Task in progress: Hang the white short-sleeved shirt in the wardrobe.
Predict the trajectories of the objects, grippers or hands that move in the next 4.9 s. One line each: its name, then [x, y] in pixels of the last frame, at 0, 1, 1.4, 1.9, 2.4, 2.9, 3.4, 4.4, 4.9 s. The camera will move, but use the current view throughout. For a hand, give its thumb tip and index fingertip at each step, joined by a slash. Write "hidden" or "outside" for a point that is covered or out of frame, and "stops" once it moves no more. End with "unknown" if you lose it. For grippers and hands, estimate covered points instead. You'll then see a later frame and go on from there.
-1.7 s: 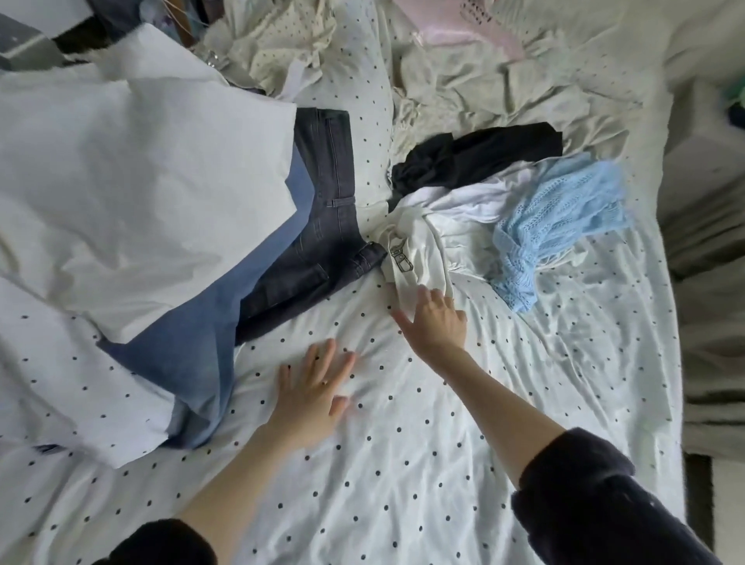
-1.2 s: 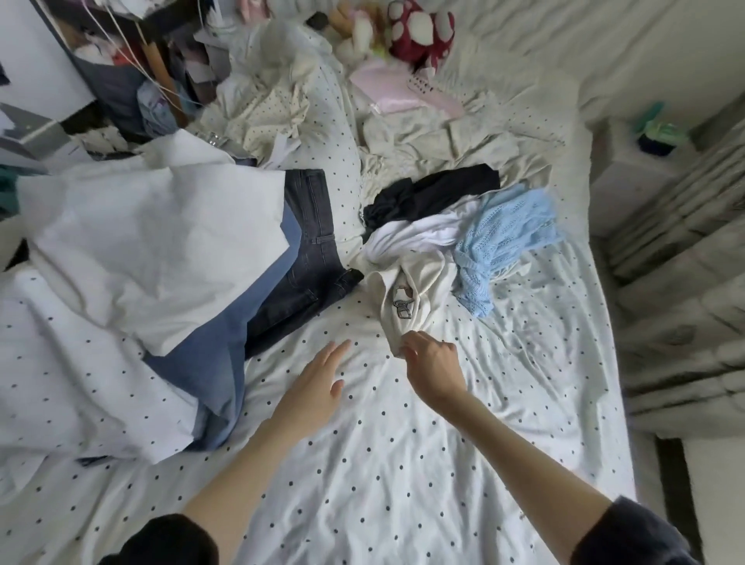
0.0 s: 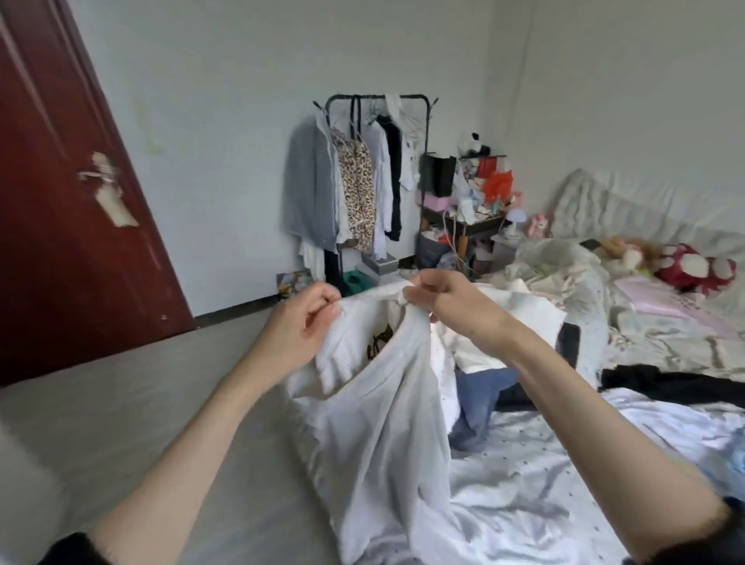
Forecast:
white short-sleeved printed shirt: [378, 431] outside hidden hidden hidden hidden hidden hidden hidden
left hand: [338, 306]/[343, 309] outside unknown
right hand: [401, 287]/[412, 304] outside unknown

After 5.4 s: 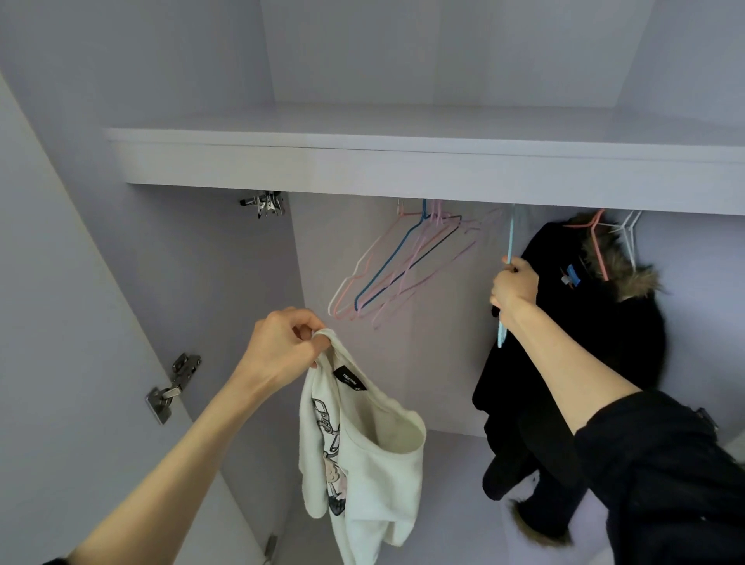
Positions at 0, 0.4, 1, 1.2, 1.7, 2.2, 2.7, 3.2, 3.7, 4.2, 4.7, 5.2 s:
white short-sleeved printed shirt: [361, 460] [372, 482] [356, 512] [361, 514] [369, 533] [339, 559] [364, 516] [372, 496] [336, 511] [311, 480] [337, 470] [341, 499]
light blue hanger: [508, 277] [525, 291] [524, 354] [529, 390] [532, 456] [496, 479] [438, 480] [414, 441] [395, 396] [316, 388] [303, 369] [322, 402]
left hand: [317, 339]/[328, 344] [332, 348]/[342, 349] [335, 356]/[349, 361] [333, 377]/[354, 369] [339, 387]/[342, 394] [328, 397]/[322, 409] [383, 382]/[382, 391] [393, 368]/[394, 360] [347, 337]/[359, 334] [286, 341]/[290, 338] [256, 328]/[266, 344] [297, 350]/[300, 358]
right hand: [510, 274]/[501, 260] [529, 300]/[516, 284] [529, 346]/[543, 380] [524, 371]/[518, 381] [546, 404]/[558, 435] [511, 424]/[542, 453] [417, 386]/[427, 454] [432, 366]/[435, 377] [404, 468]/[409, 435] [457, 431]/[455, 421] [482, 406]/[479, 403] [477, 379]/[495, 387]

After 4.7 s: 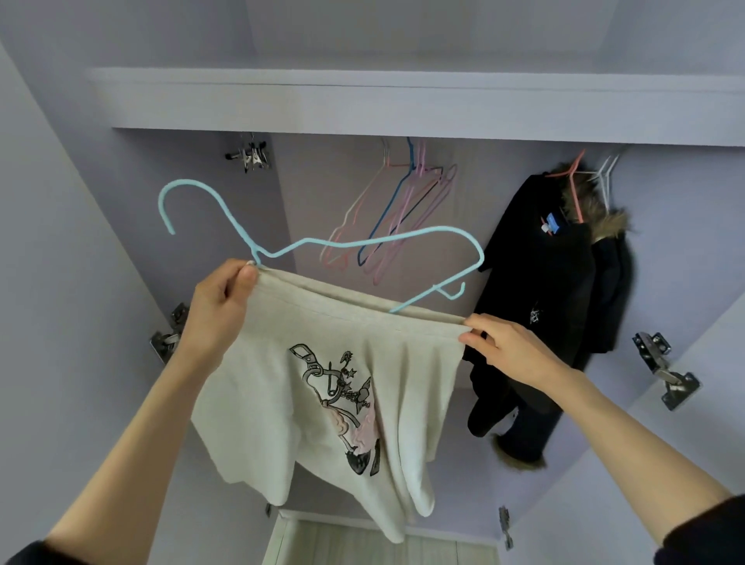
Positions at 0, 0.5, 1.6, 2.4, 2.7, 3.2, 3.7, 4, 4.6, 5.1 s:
white short-sleeved printed shirt: [332, 390] [336, 411] [393, 394] [405, 403] [396, 410] [406, 417] [421, 418] [448, 425] [516, 374] [498, 312]
light blue hanger: [297, 297] [315, 324] [381, 277] [417, 291] [398, 303] [416, 313] [457, 320] [481, 324] [534, 249] [553, 194]
left hand: [251, 266]/[262, 279] [291, 287]/[293, 295] [275, 319]/[275, 292] [277, 290]/[289, 279] [325, 305]/[329, 307] [336, 305]/[345, 308] [324, 314]/[332, 317] [371, 319]/[378, 314] [420, 198]/[464, 129] [406, 203]/[456, 134]
right hand: [461, 336]/[459, 335] [455, 306]/[470, 312] [470, 274]/[466, 271] [503, 291]/[493, 282] [484, 305]/[475, 292] [476, 331]/[473, 315] [490, 312]/[484, 325] [506, 320]/[500, 329] [540, 261]/[529, 270] [543, 193]/[535, 187]

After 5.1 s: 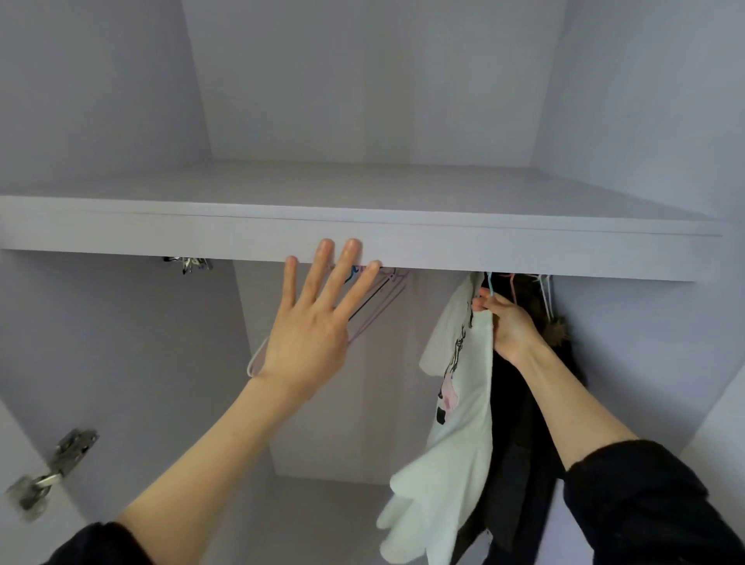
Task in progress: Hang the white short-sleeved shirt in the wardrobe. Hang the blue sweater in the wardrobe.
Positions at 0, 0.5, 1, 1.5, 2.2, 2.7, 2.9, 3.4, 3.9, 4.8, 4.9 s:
white short-sleeved printed shirt: [454, 419] [481, 421] [468, 430] stops
light blue hanger: [489, 303] [512, 303] [510, 304] hidden hidden hidden hidden hidden hidden hidden hidden
left hand: [324, 320]/[366, 257] [316, 322]/[364, 257] [310, 395]/[327, 333] outside unknown
right hand: [482, 299]/[474, 292] [511, 313]/[501, 314] [485, 368]/[494, 345] outside unknown

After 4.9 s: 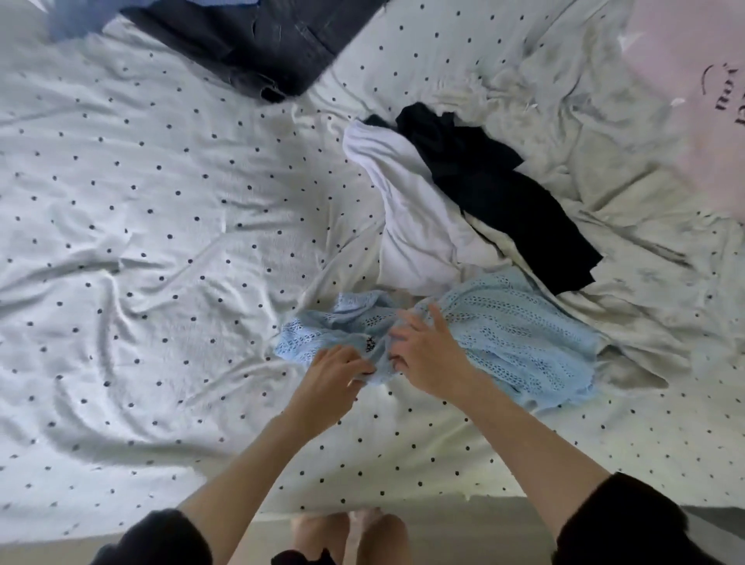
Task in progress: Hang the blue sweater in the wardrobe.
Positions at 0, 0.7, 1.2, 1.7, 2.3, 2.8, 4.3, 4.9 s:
light blue knit sweater: [466, 335] [480, 373] [468, 369] [356, 266] hidden hidden hidden hidden
left hand: [362, 377]/[369, 371] [382, 399]/[390, 389] [342, 324]/[356, 299] unknown
right hand: [392, 352]/[383, 340] [425, 453]/[441, 400] [560, 321]/[567, 310] unknown

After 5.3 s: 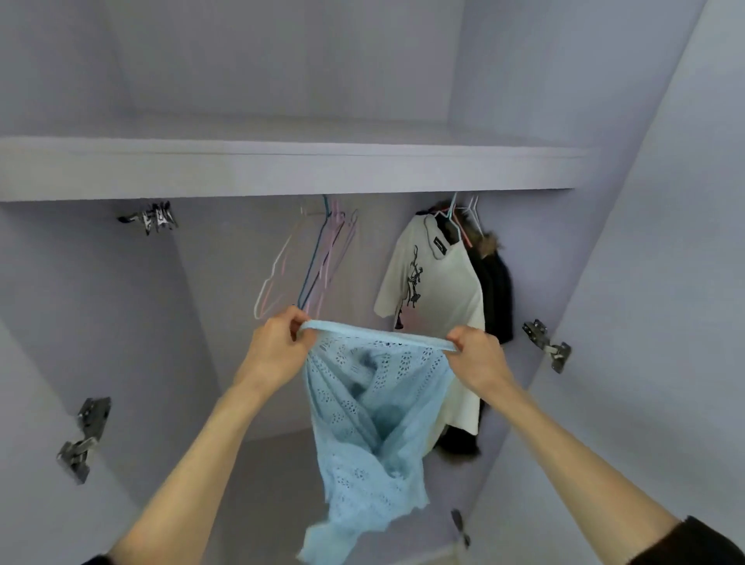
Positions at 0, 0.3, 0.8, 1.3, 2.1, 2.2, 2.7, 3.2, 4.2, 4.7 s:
light blue knit sweater: [370, 425] [347, 403] [353, 413] [312, 397] [279, 397] [283, 395] [278, 394] [285, 393] [338, 472] [333, 425]
pink hanger: [335, 259] [335, 259] [335, 259] [335, 259] [325, 266] [331, 262] [328, 265] [363, 264] [406, 402] [393, 384]
left hand: [313, 325]/[316, 330] [349, 351]/[351, 322] [319, 315]/[324, 325] [247, 300]/[260, 295] [244, 298]/[252, 294] [243, 297]/[251, 293] [236, 306]/[244, 299] [256, 309]/[265, 305] [282, 381]/[292, 389] [327, 348]/[325, 364]
right hand: [452, 349]/[445, 350] [371, 317]/[371, 323] [342, 316]/[339, 314] [344, 338]/[348, 344] [312, 254]/[311, 264] [310, 254]/[311, 264] [310, 259]/[306, 265] [362, 234]/[355, 237] [420, 356]/[418, 372] [377, 346]/[401, 360]

